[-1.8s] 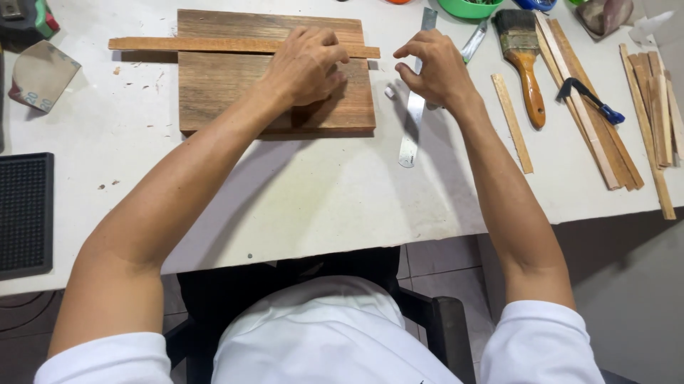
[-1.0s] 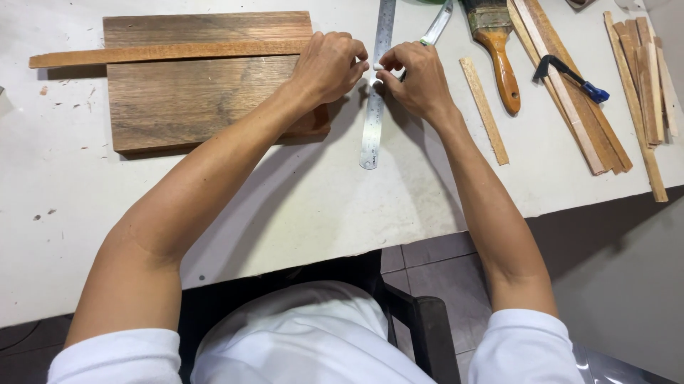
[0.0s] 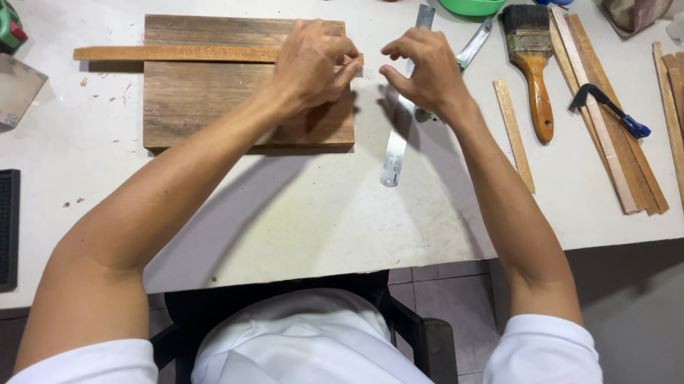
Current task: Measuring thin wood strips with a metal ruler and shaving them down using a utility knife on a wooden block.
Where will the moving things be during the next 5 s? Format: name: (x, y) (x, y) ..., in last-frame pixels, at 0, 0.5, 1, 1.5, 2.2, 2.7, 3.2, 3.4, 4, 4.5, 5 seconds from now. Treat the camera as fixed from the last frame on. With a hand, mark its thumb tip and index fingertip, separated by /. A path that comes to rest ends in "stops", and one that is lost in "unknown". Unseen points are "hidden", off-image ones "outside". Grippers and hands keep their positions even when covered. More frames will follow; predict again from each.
metal ruler: (407, 96) (407, 96) (407, 96) (407, 96) (407, 98) (409, 102) (406, 103) (403, 101) (397, 91) (402, 104) (386, 52)
left hand: (360, 65)/(352, 60) (410, 56)/(399, 57) (419, 51)/(409, 59) (426, 58)/(416, 60) (408, 105)/(394, 85) (404, 131)/(392, 111) (399, 118)/(395, 125) (390, 114)/(386, 120) (366, 112)/(365, 108) (382, 73)/(380, 83) (393, 44)/(389, 48)
right hand: (382, 71)/(386, 58) (411, 101)/(423, 69) (405, 125)/(419, 73) (407, 137)/(423, 82) (406, 131)/(422, 85) (400, 158)/(415, 105) (395, 171)/(414, 102) (392, 170)/(405, 111) (392, 144)/(375, 127) (393, 120)/(391, 119) (368, 98)/(358, 95)

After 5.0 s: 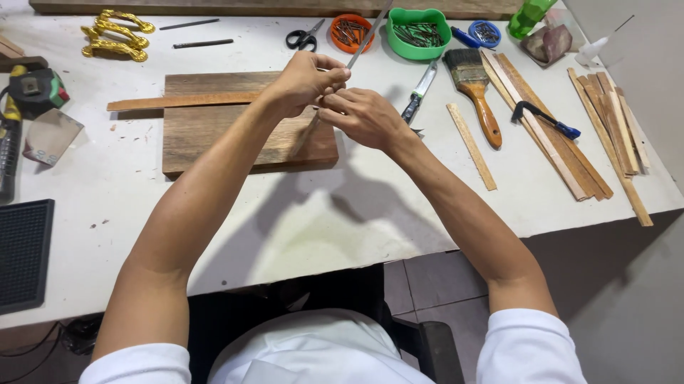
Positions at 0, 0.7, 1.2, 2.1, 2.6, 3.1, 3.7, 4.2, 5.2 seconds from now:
metal ruler: (342, 77) (214, 93) (221, 99) (228, 100) (227, 103) (231, 101) stops
small white chalk piece: (308, 99) (308, 99) (309, 113) (309, 95) (272, 100) (269, 100) (253, 92) (252, 91) (235, 96)
left hand: (347, 71)/(346, 76) (235, 104)/(230, 89) (259, 100)/(255, 92) (264, 100)/(263, 93) (256, 101)/(265, 94) (241, 104)/(255, 92) (243, 101)/(248, 90) (223, 101)/(228, 90) (213, 100)/(221, 87)
right hand: (332, 114)/(323, 111) (311, 86)/(304, 72) (316, 113)/(323, 109) (312, 98)/(313, 93) (276, 102)/(277, 98) (272, 104)/(274, 99) (257, 92)/(260, 91) (255, 91)/(258, 90) (238, 98)/(243, 97)

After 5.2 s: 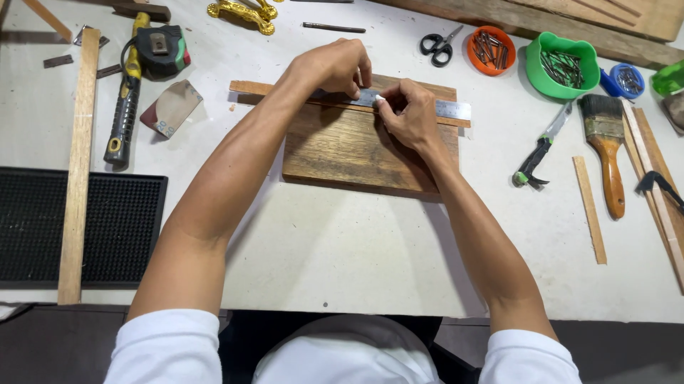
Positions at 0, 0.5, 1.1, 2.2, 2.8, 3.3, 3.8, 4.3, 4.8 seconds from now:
metal ruler: (374, 99) (369, 100) (371, 104) (374, 100) (370, 88) (350, 84) (339, 104) (344, 103) (344, 100)
small white chalk piece: (379, 98) (377, 98) (360, 108) (365, 117) (365, 117) (357, 114) (355, 88) stops
left hand: (355, 97)/(365, 85) (344, 100)/(348, 88) (347, 101)/(349, 96) (345, 99)/(353, 87) (347, 78)/(343, 78) (332, 94)/(329, 97) (336, 115)/(324, 97) (342, 115)/(339, 77) (344, 110)/(342, 78)
right hand: (381, 101)/(385, 100) (378, 100)/(382, 99) (365, 109)/(366, 107) (368, 122)/(370, 117) (362, 128)/(365, 111) (359, 116)/(358, 105) (357, 88)/(358, 86) (357, 89)/(359, 87) (357, 92)/(354, 90)

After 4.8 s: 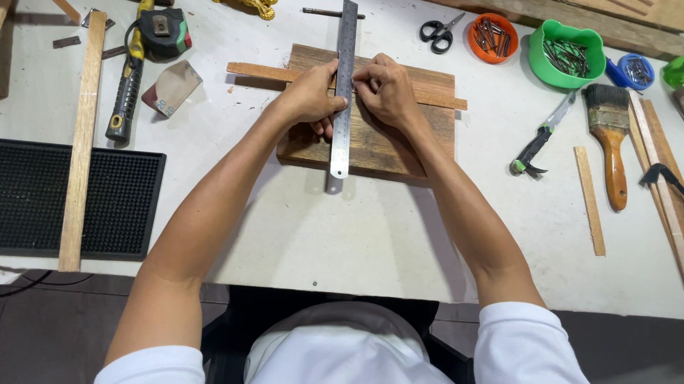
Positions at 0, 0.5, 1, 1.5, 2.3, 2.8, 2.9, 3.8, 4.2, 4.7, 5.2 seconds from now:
metal ruler: (344, 90) (344, 89) (330, 84) (337, 71) (351, 88) (351, 86) (353, 87) (356, 87) (354, 81) (353, 112) (356, 112)
small white chalk piece: (356, 83) (362, 79) (363, 72) (386, 79) (461, 97) (424, 105) (399, 98) (367, 103) (384, 89) (373, 85) (370, 84)
left hand: (343, 100)/(343, 68) (341, 101)/(339, 60) (327, 95)/(324, 75) (307, 82)/(318, 75) (358, 83)/(360, 80) (358, 88)/(362, 81) (357, 91)/(362, 79) (355, 91)/(364, 82) (354, 82)/(359, 78) (353, 110)/(347, 105) (358, 101)/(348, 73)
right hand: (359, 82)/(356, 80) (365, 77)/(360, 76) (366, 74)/(361, 72) (389, 82)/(381, 79) (464, 96)/(456, 93) (422, 102)/(415, 98) (399, 101)/(399, 94) (371, 103)/(370, 101) (384, 90)/(382, 87) (373, 82)/(372, 79) (371, 84)/(370, 80)

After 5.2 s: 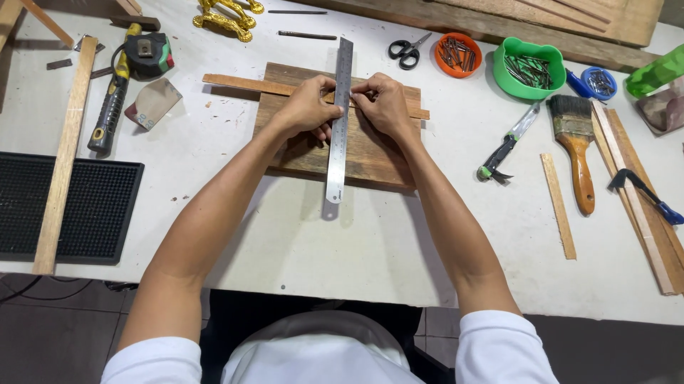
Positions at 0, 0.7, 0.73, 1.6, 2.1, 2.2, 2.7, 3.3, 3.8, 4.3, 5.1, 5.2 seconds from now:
metal ruler: (340, 121) (343, 120) (342, 120) (342, 112) (343, 114) (343, 114) (344, 118) (344, 116) (344, 117) (339, 118) (473, 149) (478, 145)
small white chalk piece: (353, 95) (360, 98) (360, 99) (357, 93) (356, 105) (356, 107) (356, 97) (356, 105) (355, 101) (360, 117) stops
left hand: (341, 110)/(331, 85) (345, 111)/(333, 84) (345, 111)/(334, 84) (343, 105)/(339, 76) (344, 107)/(338, 79) (346, 108)/(339, 81) (342, 111)/(335, 83) (344, 110)/(335, 83) (345, 110)/(337, 84) (338, 109)/(335, 72) (481, 140)/(483, 114) (485, 141)/(485, 116)
right hand: (353, 95)/(352, 91) (361, 95)/(359, 95) (361, 95)/(359, 95) (358, 90)/(358, 91) (356, 102)/(355, 100) (356, 105)/(355, 104) (356, 96)/(356, 94) (355, 103)/(354, 103) (355, 101)/(350, 93) (358, 119)/(355, 104) (474, 162)/(490, 127) (477, 161)/(491, 129)

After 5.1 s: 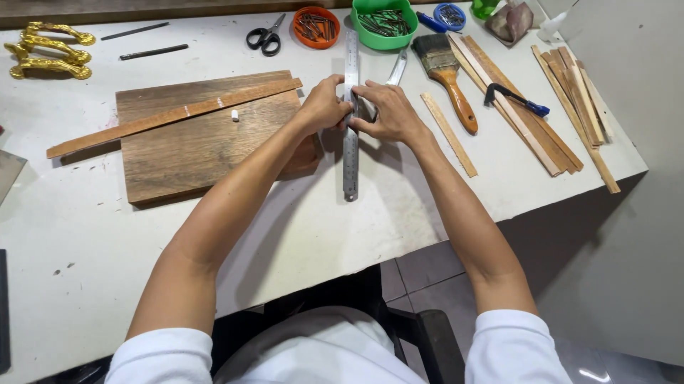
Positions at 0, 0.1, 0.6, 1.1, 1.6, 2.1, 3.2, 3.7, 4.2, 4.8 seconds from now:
thin brown wood strip: (180, 113) (180, 113) (180, 113) (176, 116) (175, 115) (120, 101) outside outside outside outside
left hand: (351, 104)/(346, 80) (355, 104)/(349, 82) (340, 104)/(328, 99) (235, 100)/(228, 93) (187, 115)/(181, 111) (128, 99)/(122, 85) outside outside outside outside
right hand: (353, 127)/(356, 90) (357, 126)/(359, 92) (348, 126)/(348, 98) (260, 111)/(257, 96) (232, 102)/(228, 93) (183, 64)/(174, 57) outside outside outside outside

